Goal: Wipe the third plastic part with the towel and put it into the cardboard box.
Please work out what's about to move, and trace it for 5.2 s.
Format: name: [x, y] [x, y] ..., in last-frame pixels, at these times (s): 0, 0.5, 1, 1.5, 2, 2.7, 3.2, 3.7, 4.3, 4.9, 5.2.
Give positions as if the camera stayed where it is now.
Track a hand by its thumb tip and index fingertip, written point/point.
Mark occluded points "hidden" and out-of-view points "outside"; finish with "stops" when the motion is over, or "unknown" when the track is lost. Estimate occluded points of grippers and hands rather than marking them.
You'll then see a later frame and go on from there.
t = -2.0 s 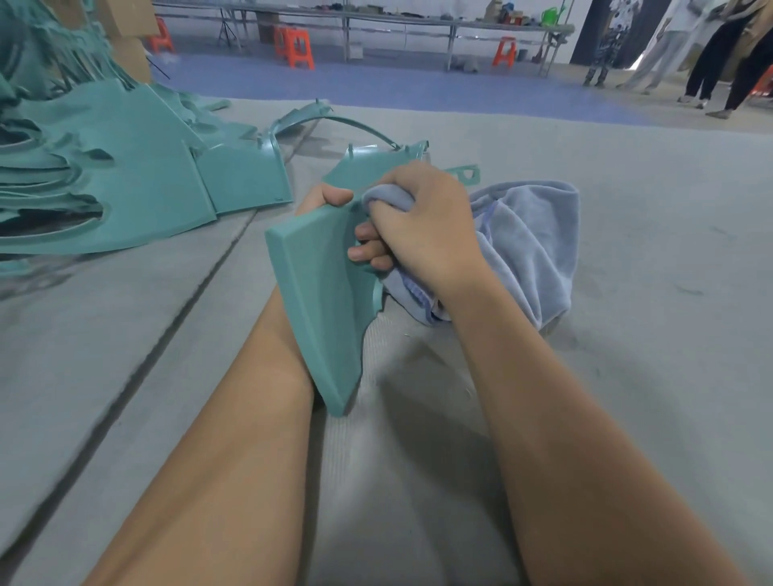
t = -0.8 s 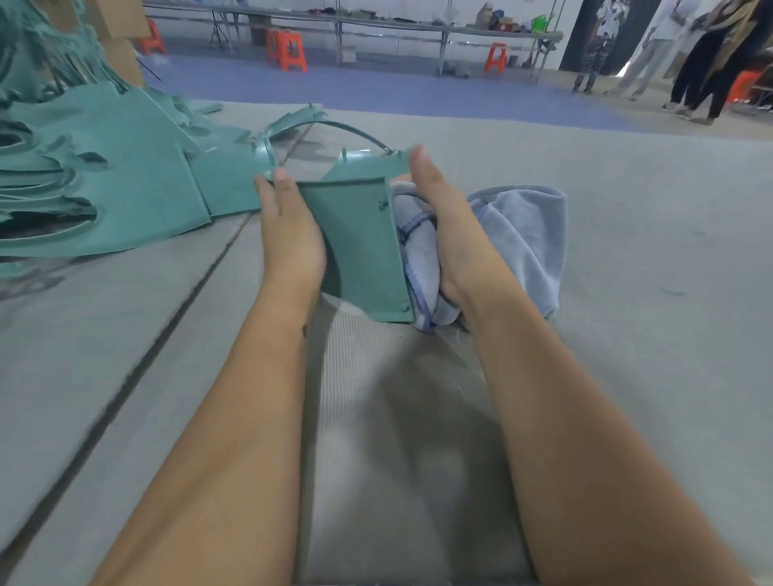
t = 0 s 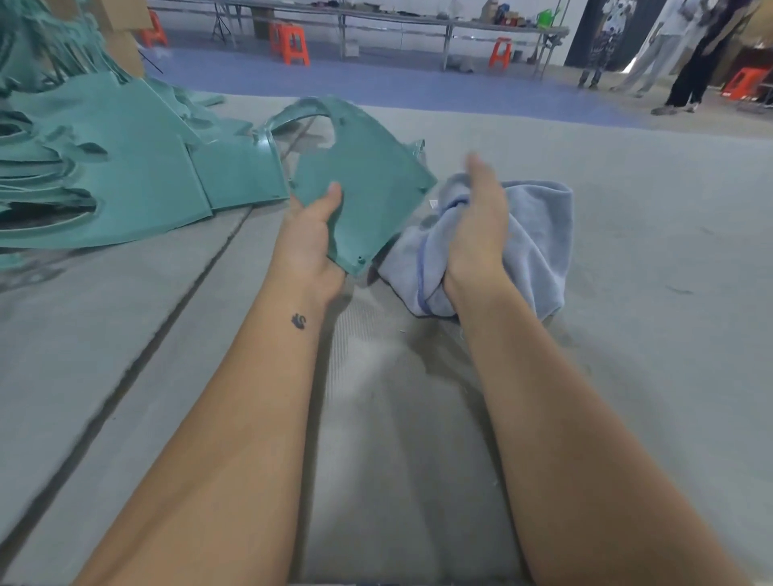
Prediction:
teal plastic part with curved arm: [366, 187] [360, 189] [374, 206] [367, 194] [377, 199] [377, 279] [387, 220] [396, 206] [389, 234] [388, 205] [354, 221]
light blue towel: [525, 242] [511, 249] [517, 249] [509, 246] [524, 245] [519, 257] [523, 253] [513, 256] [530, 251] [515, 254] [510, 257]
left hand: [341, 190]/[340, 172] [348, 203]/[346, 176] [357, 206]/[358, 181] [350, 207]/[353, 180] [355, 194]/[361, 170] [397, 252]/[410, 197] [397, 248]/[412, 202] [324, 192]/[378, 195] [363, 212]/[387, 212] [368, 189]/[343, 190] [308, 169]/[382, 181]
right hand: [453, 156]/[444, 194] [365, 255]/[364, 260] [418, 239]/[421, 245] [367, 267]/[378, 279] [436, 208]/[432, 216] [372, 188]/[374, 192] [425, 157]/[427, 157] [349, 280]/[357, 283] [439, 216]/[440, 219] [394, 194]/[392, 187] [374, 212]/[374, 218]

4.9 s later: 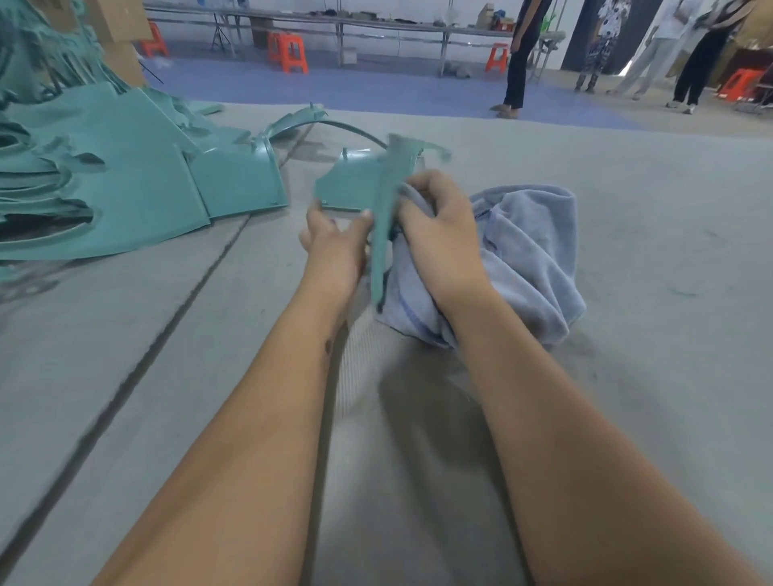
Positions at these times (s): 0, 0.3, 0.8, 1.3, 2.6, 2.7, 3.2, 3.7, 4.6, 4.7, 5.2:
teal plastic part with curved arm: [386, 211] [353, 228] [364, 219] [369, 214] [335, 211] [325, 211] [305, 196] [327, 201] [420, 180] [437, 194] outside
light blue towel: [517, 260] [512, 264] [511, 266] [517, 263] [524, 260] [529, 248] [479, 275] [538, 231] stops
left hand: [367, 195]/[341, 197] [306, 177]/[381, 188] [340, 193]/[370, 197] [343, 193]/[365, 189] [293, 193]/[319, 187] [283, 193]/[309, 187] [261, 187]/[275, 175] [298, 192]/[324, 173] [369, 205]/[357, 187] [357, 207]/[355, 201] [737, 309]/[738, 299]
right hand: [393, 201]/[391, 194] [373, 219]/[373, 225] [386, 234]/[391, 245] [415, 217]/[413, 227] [403, 231]/[418, 239] [386, 242]/[422, 257] [447, 225]/[459, 226] [372, 204]/[371, 237] [405, 210]/[408, 192] [421, 219]/[428, 200] outside

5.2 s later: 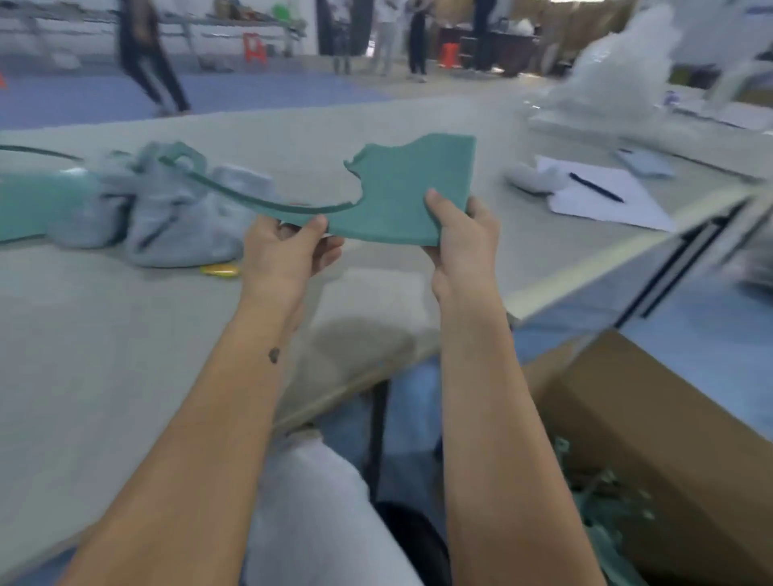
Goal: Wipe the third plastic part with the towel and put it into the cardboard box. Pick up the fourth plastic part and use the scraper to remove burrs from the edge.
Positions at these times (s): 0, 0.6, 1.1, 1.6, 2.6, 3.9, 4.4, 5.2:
teal plastic part with curved arm: [405, 193] [687, 476] [697, 575] hidden hidden hidden hidden hidden
light blue towel: [175, 215] [175, 215] [175, 215] [175, 215] [163, 172] [220, 164] stops
teal plastic part with curved arm: [36, 203] [36, 203] [36, 203] [36, 203] [36, 203] [95, 211] [108, 208] [39, 238]
yellow-handled scraper: [220, 271] [220, 271] [220, 271] [220, 271] [220, 271] [220, 271] [220, 271] [171, 252]
left hand: [321, 218]/[320, 212] [581, 453]/[577, 447] [589, 411]/[605, 414] [271, 205]/[290, 191] [125, 257]/[145, 251] [40, 246]/[45, 219] [94, 246]/[85, 208] [50, 264]/outside
right hand: [422, 200]/[428, 195] [677, 485]/[680, 487] [646, 417]/[643, 399] [290, 182]/[268, 176] [187, 161]/[195, 161] [136, 195]/[115, 166] [131, 220]/[113, 232] [201, 259]/[195, 250]

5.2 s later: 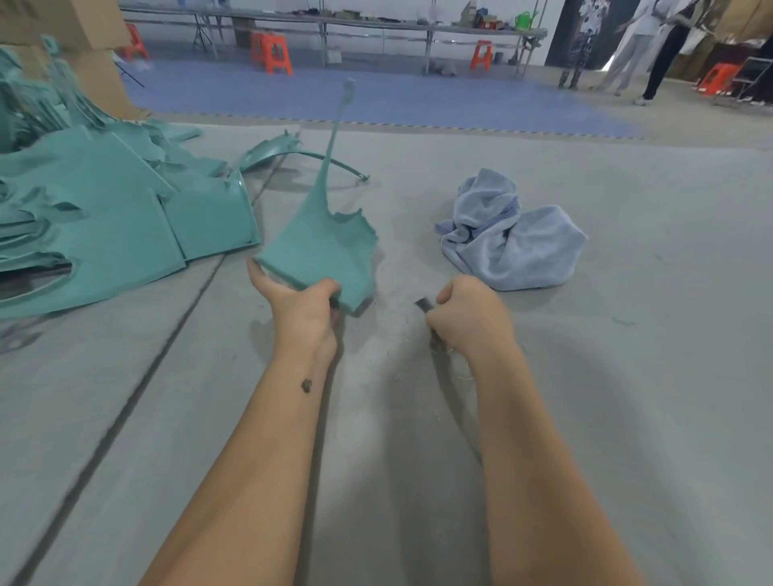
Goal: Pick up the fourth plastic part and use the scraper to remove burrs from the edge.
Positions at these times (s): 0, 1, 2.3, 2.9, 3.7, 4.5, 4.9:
teal plastic part with curved arm: [324, 251] [450, 287] [411, 222] [380, 214] [403, 216] stops
yellow-handled scraper: [429, 309] [475, 347] [387, 258] [431, 258] [380, 283] [385, 282] [410, 265]
left hand: [332, 286]/[263, 252] [357, 289]/[360, 284] [350, 295]/[360, 268] [334, 271]/[334, 283] [335, 271]/[333, 301] [339, 272]/[325, 308] [340, 273]/[328, 312]
right hand: [446, 319]/[449, 314] [505, 241]/[486, 254] [385, 272]/[394, 275] [423, 254]/[425, 258] [384, 275]/[385, 297] [392, 273]/[390, 291] [414, 260]/[408, 272]

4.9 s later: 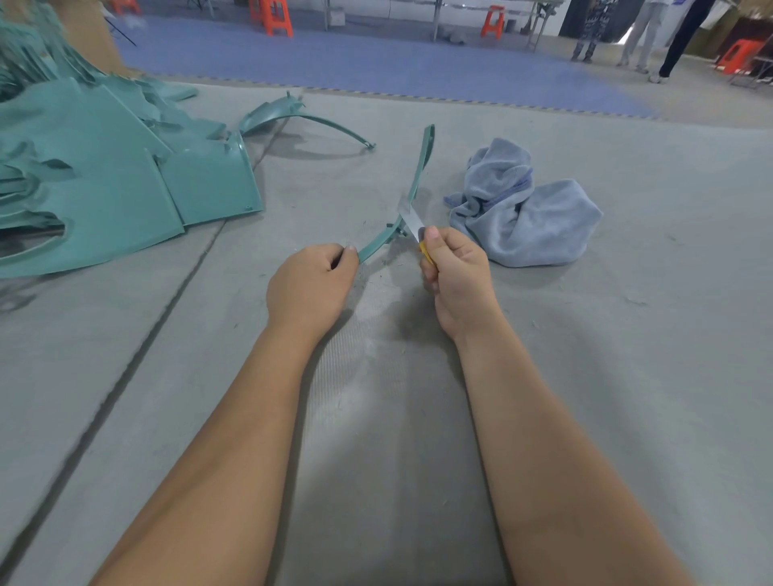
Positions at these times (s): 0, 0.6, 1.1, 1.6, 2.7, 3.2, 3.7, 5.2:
teal plastic part with curved arm: [418, 181] [415, 183] [418, 196] [422, 186] [421, 184] [397, 182] [406, 189] [405, 187]
yellow-handled scraper: [419, 236] [417, 237] [434, 214] [455, 211] [401, 227] [388, 244] [365, 262] [393, 234]
left hand: [345, 243]/[333, 283] [346, 242]/[333, 281] [354, 248]/[334, 286] [351, 244]/[337, 283] [360, 238]/[353, 273] [316, 219]/[341, 265] [297, 216]/[354, 268] [304, 214]/[334, 280]
right hand: [423, 231]/[417, 243] [427, 229]/[416, 241] [443, 211]/[432, 236] [429, 210]/[452, 237] [383, 233]/[413, 258] [387, 230]/[394, 264] [364, 247]/[382, 291] [400, 223]/[407, 259]

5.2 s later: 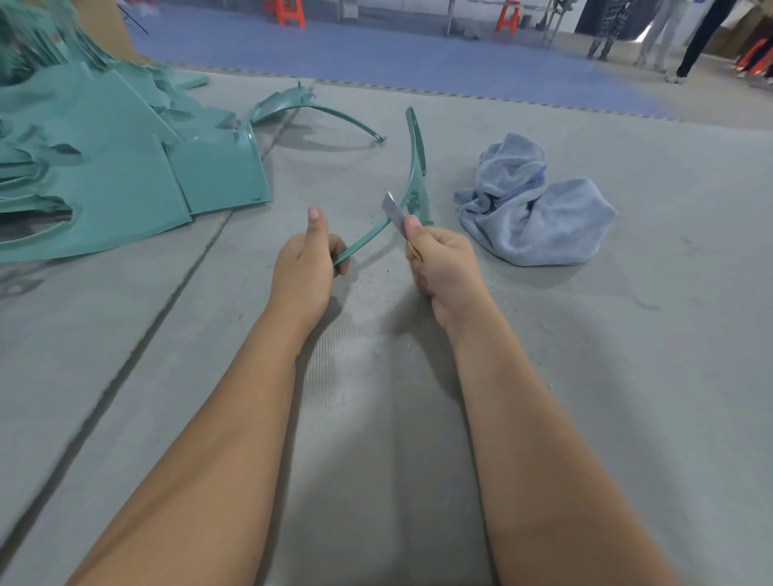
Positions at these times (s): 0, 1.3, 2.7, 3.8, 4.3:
teal plastic part with curved arm: [417, 181] [454, 178] [429, 189] [422, 185] [419, 200]
yellow-handled scraper: [403, 230] [431, 225] [395, 224] [394, 223] [473, 209]
left hand: [314, 206]/[342, 274] [392, 249]/[397, 245] [374, 233]/[382, 240] [370, 232]/[364, 254] [366, 234]/[374, 239]
right hand: [410, 218]/[417, 255] [395, 240]/[428, 246] [404, 225]/[402, 250] [404, 219]/[395, 235] [480, 198]/[467, 215]

